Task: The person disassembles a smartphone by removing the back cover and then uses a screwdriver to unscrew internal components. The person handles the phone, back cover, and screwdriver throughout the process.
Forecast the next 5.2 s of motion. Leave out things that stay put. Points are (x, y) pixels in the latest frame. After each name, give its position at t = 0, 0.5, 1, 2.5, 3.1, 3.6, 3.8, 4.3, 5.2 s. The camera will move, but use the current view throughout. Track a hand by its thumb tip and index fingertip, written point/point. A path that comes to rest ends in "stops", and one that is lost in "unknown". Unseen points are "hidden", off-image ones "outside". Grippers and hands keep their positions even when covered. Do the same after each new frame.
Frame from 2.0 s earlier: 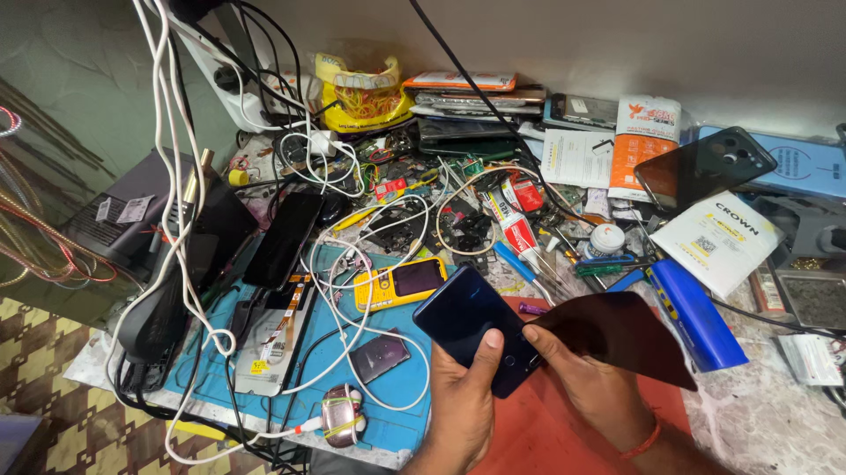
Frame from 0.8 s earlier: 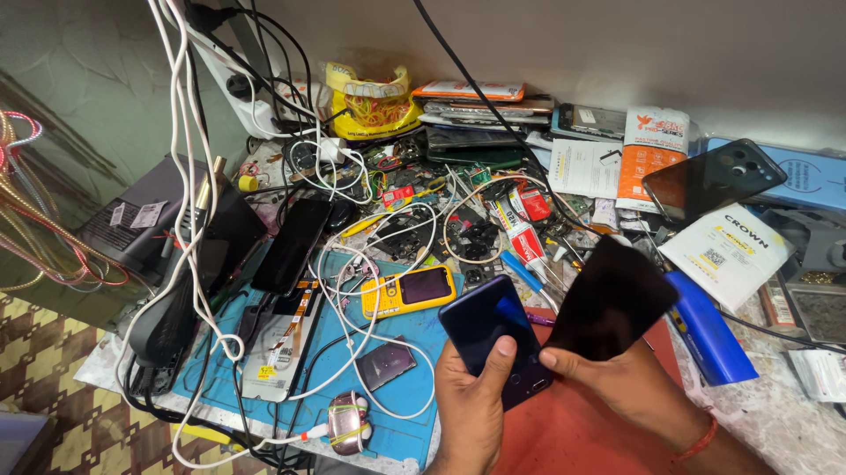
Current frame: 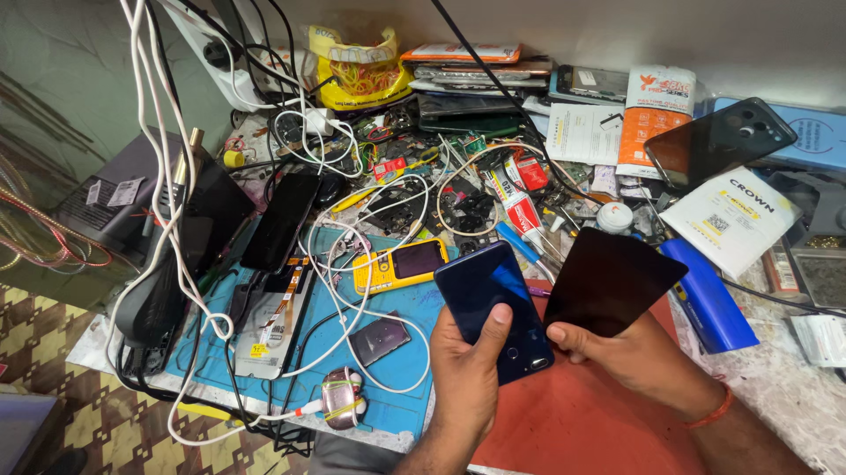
blue smartphone: (493, 311) (486, 308) (485, 307) (494, 259) (525, 268) (552, 283) (570, 284) (571, 290) (577, 286)
phone back cover (blue outside, grey inside): (493, 311) (486, 308) (485, 307) (494, 259) (525, 268) (552, 283) (570, 284) (571, 292) (577, 289)
thin dark reflective sheet: (612, 284) (587, 292) (584, 283) (672, 271) (750, 210) (759, 195) (766, 194) (753, 221) (735, 224)
left hand: (502, 309)/(497, 295) (491, 302)/(486, 287) (487, 300)/(479, 280) (482, 268)/(474, 241) (520, 305)/(510, 285) (506, 317)/(518, 301) (532, 315)/(534, 308) (579, 287)/(569, 253) (620, 270)/(579, 260)
right hand: (557, 330)/(562, 338) (548, 349)/(535, 303) (548, 356)/(557, 355) (567, 303)/(559, 298) (631, 259)/(628, 259) (650, 234)/(646, 224) (664, 235)/(663, 226) (622, 264)/(620, 264) (611, 286)/(615, 289)

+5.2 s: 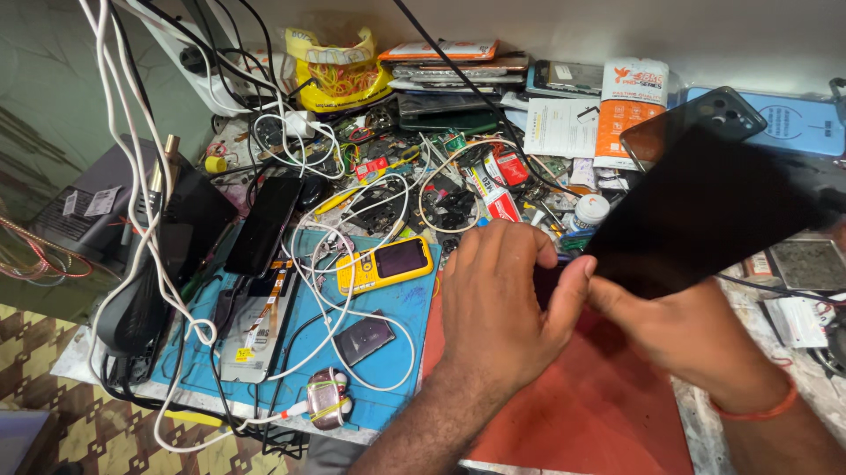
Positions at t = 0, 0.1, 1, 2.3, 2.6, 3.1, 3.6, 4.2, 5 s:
blue smartphone: (546, 284) (546, 281) (510, 285) (475, 284) (476, 284) (464, 283) (460, 287) stops
phone back cover (blue outside, grey inside): (546, 286) (546, 284) (506, 289) (476, 305) (479, 310) (450, 302) (453, 304) (462, 307) (463, 308)
thin dark reflective sheet: (701, 215) (695, 228) (640, 301) (646, 248) (590, 246) hidden hidden (532, 289) (532, 289)
left hand: (586, 266)/(546, 257) (586, 262)/(544, 256) (526, 253)/(502, 243) (441, 270)/(427, 247) (450, 269)/(434, 247) (472, 275)/(440, 247) (476, 277)/(418, 212) (433, 269)/(395, 210) (432, 274)/(397, 217)
right hand: (585, 281)/(590, 284) (575, 286)/(584, 277) (550, 335)/(562, 329) (596, 284)/(577, 275) (558, 329)/(542, 307) (503, 330)/(500, 298) (503, 321)/(501, 303) (553, 324)/(526, 295) (522, 340)/(510, 308)

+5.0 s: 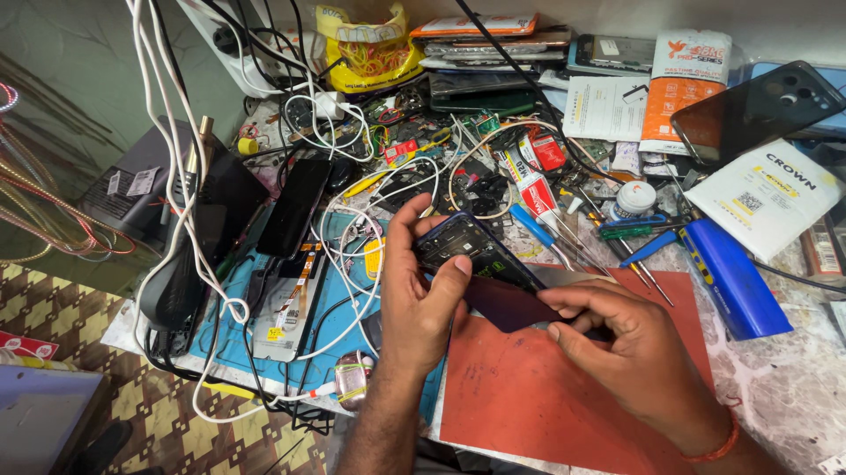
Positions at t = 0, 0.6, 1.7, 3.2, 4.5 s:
blue smartphone: (485, 270) (485, 262) (484, 274) (520, 262) (522, 261)
phone back cover (blue outside, grey inside): (493, 297) (492, 305) (445, 318) (468, 318) (469, 318)
left hand: (462, 261)/(428, 200) (481, 267)/(450, 204) (396, 269)/(420, 214) (416, 271)/(446, 205) (417, 273)/(446, 206)
right hand: (554, 332)/(543, 299) (529, 343)/(540, 329) (564, 301)/(549, 271) (556, 266)/(545, 251) (556, 263)/(544, 248)

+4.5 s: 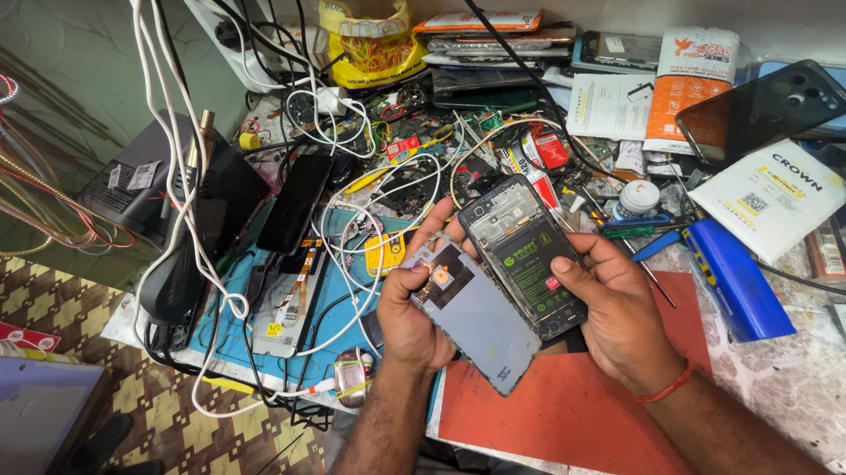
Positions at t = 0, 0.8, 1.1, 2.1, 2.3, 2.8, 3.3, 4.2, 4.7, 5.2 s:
blue smartphone: (526, 257) (591, 218) (615, 206) (586, 222) (584, 224) (586, 224) (581, 227) (586, 227) (535, 257) (535, 265)
phone back cover (blue outside, grey inside): (472, 314) (472, 308) (468, 298) (445, 249) (445, 249) (445, 249) (446, 236) (432, 250) stops
thin dark reflective sheet: (566, 342) (566, 342) (566, 342) (548, 324) (526, 323) (526, 321) (525, 300) (456, 232) (441, 284) (441, 284)
purple screwdriver: (567, 282) (567, 282) (567, 282) (567, 282) (567, 282) (567, 282) (567, 282) (567, 282) (567, 282) (673, 426)
left hand: (420, 268)/(450, 202) (410, 272)/(428, 201) (410, 264)/(418, 217) (536, 350)/(523, 324) (537, 356)/(529, 345) (517, 362)/(525, 346) (514, 331)/(509, 262) (491, 232)/(453, 191) (527, 271)/(535, 248) (521, 277)/(532, 248)
right hand: (559, 260)/(548, 245) (619, 223)/(614, 214) (641, 219)/(636, 205) (613, 231)/(611, 214) (611, 232)/(606, 213) (616, 230)/(604, 216) (616, 236)/(598, 215) (617, 236)/(604, 217) (690, 197)/(669, 191) (710, 425)/(697, 412)

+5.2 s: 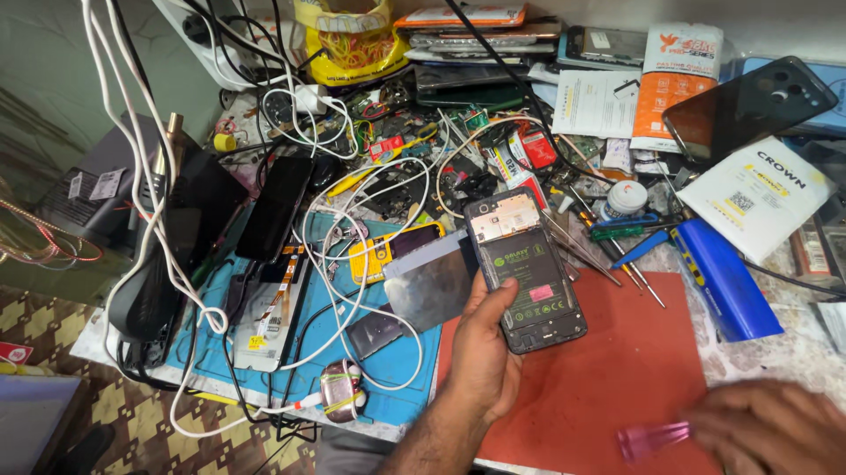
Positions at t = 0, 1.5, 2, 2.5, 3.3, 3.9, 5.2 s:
blue smartphone: (525, 269) (576, 292) (510, 274) (520, 279) (534, 296) (526, 301) (500, 274)
purple screwdriver: (668, 434) hidden (716, 312) stops
left hand: (510, 282)/(521, 252) (546, 301)/(472, 253) (535, 301)/(496, 240) (554, 316)/(495, 230) (538, 303)/(525, 255) (536, 305)/(523, 249) (523, 291)/(485, 256)
right hand: (701, 423)/(688, 410) (672, 306)/(685, 279) (586, 348)/(582, 313) (610, 343)/(599, 338) (615, 341)/(600, 324) (590, 389)/(580, 371) (572, 308)/(570, 301)

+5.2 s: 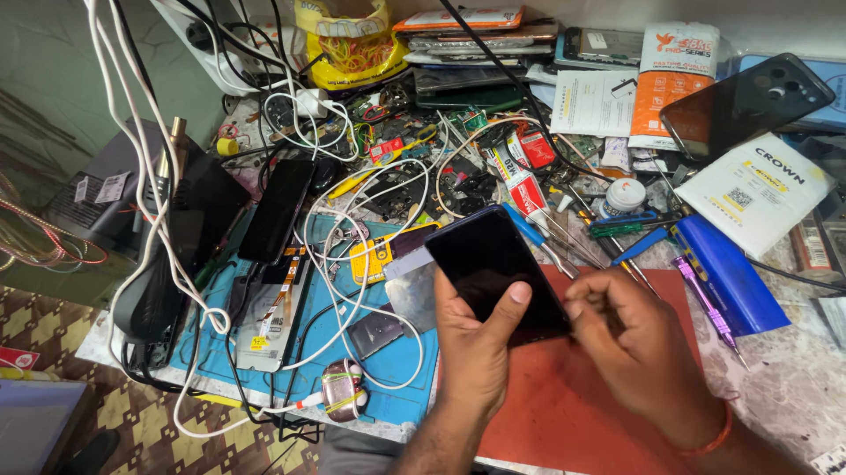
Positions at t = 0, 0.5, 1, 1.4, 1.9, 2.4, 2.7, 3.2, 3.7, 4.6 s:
blue smartphone: (500, 274) (495, 328) (491, 336) (490, 290) (504, 278) (520, 289) (504, 281) (501, 279) (501, 279) (511, 280)
left hand: (523, 290)/(485, 256) (462, 370)/(484, 316) (465, 380)/(484, 322) (505, 300)/(464, 259) (493, 270)/(469, 235) (512, 274)/(487, 238) (500, 273)/(467, 235) (501, 272)/(462, 232) (499, 273)/(458, 233) (518, 277)/(483, 236)
right hand: (572, 308)/(570, 300) (573, 319)/(593, 307) (575, 321)/(586, 305) (548, 330)/(565, 326) (549, 367)/(556, 331) (547, 383)/(581, 366) (566, 347)/(560, 334) (563, 341)/(553, 338) (562, 338)/(549, 341) (563, 337)/(559, 347)

